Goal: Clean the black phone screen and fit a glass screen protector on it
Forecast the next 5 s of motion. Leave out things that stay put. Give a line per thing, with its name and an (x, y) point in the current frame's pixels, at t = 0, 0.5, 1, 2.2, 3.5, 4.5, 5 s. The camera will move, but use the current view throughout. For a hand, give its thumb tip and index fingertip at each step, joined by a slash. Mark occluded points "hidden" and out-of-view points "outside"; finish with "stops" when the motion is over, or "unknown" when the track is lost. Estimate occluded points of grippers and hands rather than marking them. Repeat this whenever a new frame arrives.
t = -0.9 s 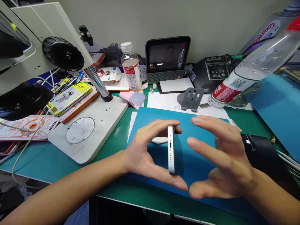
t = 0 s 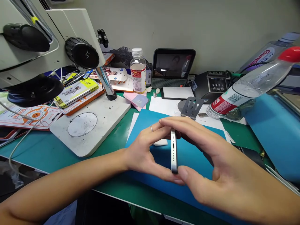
black-screen phone with silver edges: (174, 151) (175, 153) (175, 153) (167, 149) (163, 145) (170, 165) (171, 165)
clear glass screen protector: hidden hidden hidden (173, 151) (180, 147) (200, 134) (191, 133)
left hand: (185, 194)/(192, 125) (184, 185)/(187, 136) (181, 197)/(184, 138) (177, 181)/(179, 135) (176, 174)/(179, 133) (156, 180)/(158, 150) (153, 138)/(150, 131)
right hand: (180, 160)/(160, 123) (178, 163)/(159, 128) (180, 166)/(157, 130) (178, 166)/(163, 121) (181, 167)/(172, 126) (218, 143)/(217, 113) (205, 146)/(205, 111)

